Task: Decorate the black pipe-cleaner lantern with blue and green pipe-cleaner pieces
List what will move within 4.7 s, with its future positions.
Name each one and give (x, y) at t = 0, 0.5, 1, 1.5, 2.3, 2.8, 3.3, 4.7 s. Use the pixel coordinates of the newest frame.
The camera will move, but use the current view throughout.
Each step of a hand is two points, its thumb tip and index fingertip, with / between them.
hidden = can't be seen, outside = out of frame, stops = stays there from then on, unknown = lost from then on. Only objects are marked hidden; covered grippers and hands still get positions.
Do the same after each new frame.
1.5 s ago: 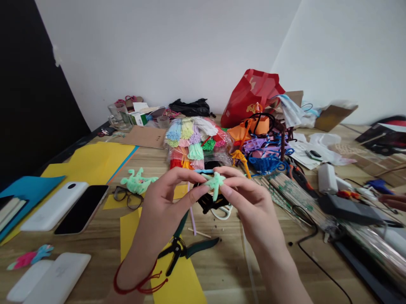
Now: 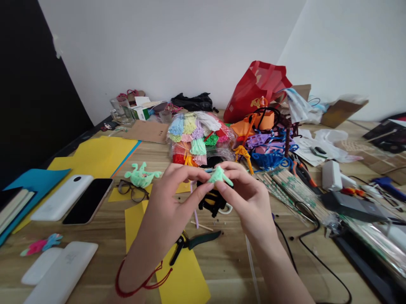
black pipe-cleaner lantern with green top: (215, 188) (219, 186) (221, 181) (210, 181) (190, 178) (174, 187) (176, 189) (201, 177)
wooden stick: (202, 225) (202, 225) (202, 225) (202, 225) (202, 225) hidden hidden (208, 177)
left hand: (209, 183)/(210, 180) (210, 183)/(212, 179) (211, 181)/(212, 179) (208, 180)/(212, 176) (185, 171)/(186, 168) (167, 181)/(171, 177) (166, 180)/(168, 179) (190, 166)/(187, 170)
right hand: (214, 184)/(218, 182) (220, 179)/(223, 180) (219, 179)/(220, 176) (223, 182)/(217, 167) (219, 173)/(218, 156) unknown

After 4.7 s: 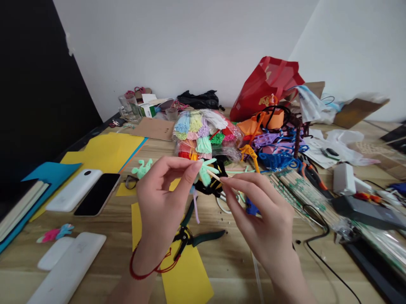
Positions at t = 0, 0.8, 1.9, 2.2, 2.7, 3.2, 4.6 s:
black pipe-cleaner lantern with green top: (209, 176) (213, 178) (216, 177) (216, 178) (216, 177) (203, 177) (175, 194)
green-handled wire strippers: (187, 236) (187, 236) (187, 236) (187, 236) (187, 236) (187, 236) (196, 229)
wooden stick: (215, 176) (219, 178) (219, 178) (219, 178) (218, 177) (217, 174) (227, 171)
pale pink pipe cleaner: (195, 203) (195, 203) (195, 203) (195, 203) (195, 203) (195, 203) (193, 184)
left hand: (198, 164)/(195, 168) (200, 169)/(200, 172) (201, 168)/(200, 173) (201, 168)/(201, 173) (200, 168)/(200, 171) (192, 160)/(189, 164) (213, 231)/(196, 196)
right hand: (230, 191)/(221, 184) (228, 191)/(224, 187) (229, 191)/(225, 187) (231, 189)/(225, 185) (231, 192)/(223, 186) (223, 181)/(220, 180) (232, 178)/(229, 178)

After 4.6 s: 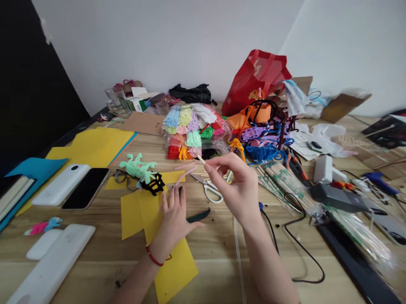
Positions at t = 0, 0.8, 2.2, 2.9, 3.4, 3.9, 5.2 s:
green-handled wire strippers: (184, 219) (158, 168) (173, 165) (169, 171) (170, 171) (173, 173) (168, 174)
wooden stick: (202, 161) (208, 159) (188, 174) (178, 179) (179, 180) (181, 181) (188, 180)
left hand: (201, 221)/(184, 188) (136, 154)/(162, 130) (156, 151)/(177, 135) (160, 156)/(172, 144) (158, 157)/(169, 145) (158, 158)/(168, 145) (143, 152)/(155, 147)
right hand: (208, 167)/(205, 168) (213, 168)/(210, 166) (191, 182)/(190, 180) (184, 189)/(182, 186) (183, 188)/(183, 186) (188, 188)/(186, 189) (183, 189)/(189, 192)

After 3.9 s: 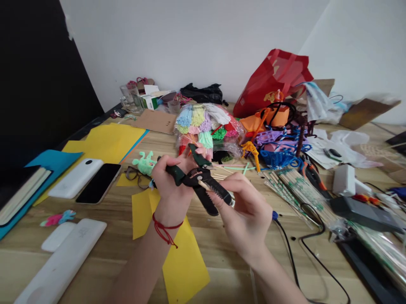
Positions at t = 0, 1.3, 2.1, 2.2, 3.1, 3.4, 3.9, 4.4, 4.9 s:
wooden stick: (204, 186) (214, 186) (213, 188) (213, 188) (212, 189) (212, 189) (221, 185) stops
left hand: (179, 159)/(188, 145) (166, 152)/(179, 147) (164, 148)/(176, 145) (164, 147)/(178, 145) (164, 143)/(181, 146) (163, 142)/(182, 149) (156, 140)/(172, 146) (160, 141)/(172, 145) (159, 143)/(175, 140)
right hand: (210, 193)/(211, 196) (209, 195)/(217, 199) (208, 195)/(216, 203) (209, 193)/(218, 204) (214, 196)/(220, 210) (209, 197)/(218, 206) (212, 198)/(219, 202) stops

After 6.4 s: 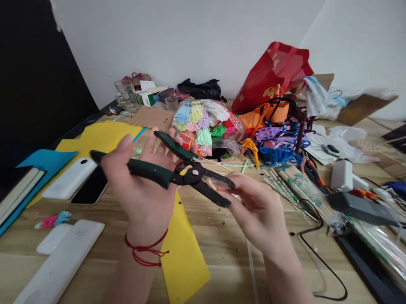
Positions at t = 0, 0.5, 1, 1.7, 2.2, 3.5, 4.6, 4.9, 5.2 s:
green-handled wire strippers: (188, 173) (197, 226) (184, 229) stops
wooden stick: (222, 188) (235, 170) (220, 180) (215, 163) (213, 164) (202, 224) stops
left hand: (131, 135)/(158, 132) (210, 232)/(207, 183) (222, 204)/(210, 165) (202, 167)/(205, 179) (203, 167)/(205, 181) (211, 179)/(214, 172) (205, 171)/(213, 171) (211, 173)/(211, 173) (218, 181)/(225, 176)
right hand: (217, 192)/(216, 197) (245, 176)/(242, 177) (231, 186)/(227, 186) (226, 172)/(218, 170) (224, 171)/(215, 169) (222, 173)/(219, 174) (218, 173)/(218, 168) (231, 166)/(233, 161) (220, 181)/(219, 161)

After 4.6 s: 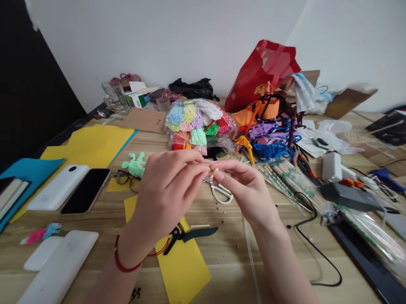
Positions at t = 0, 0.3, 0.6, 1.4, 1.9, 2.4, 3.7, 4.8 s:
tiny wooden stick piece: (213, 172) (211, 176) (216, 178) (203, 165) (215, 171) (216, 174) hidden hidden
light green pipe cleaner: hidden hidden hidden (239, 164) (230, 169) (220, 169) (218, 171) (222, 173)
left hand: (200, 172)/(208, 171) (206, 173)/(206, 174) (213, 181)/(220, 176) (199, 168)/(206, 162) (213, 176)/(217, 164) (212, 177)/(217, 160) (205, 177)/(224, 162) (208, 180)/(215, 184)
right hand: (213, 173)/(213, 168) (226, 165)/(228, 160) (216, 180)/(214, 161) (229, 181)/(233, 176) (227, 179)/(233, 179) (221, 180)/(228, 173) (218, 179)/(225, 162) (219, 176)/(224, 174)

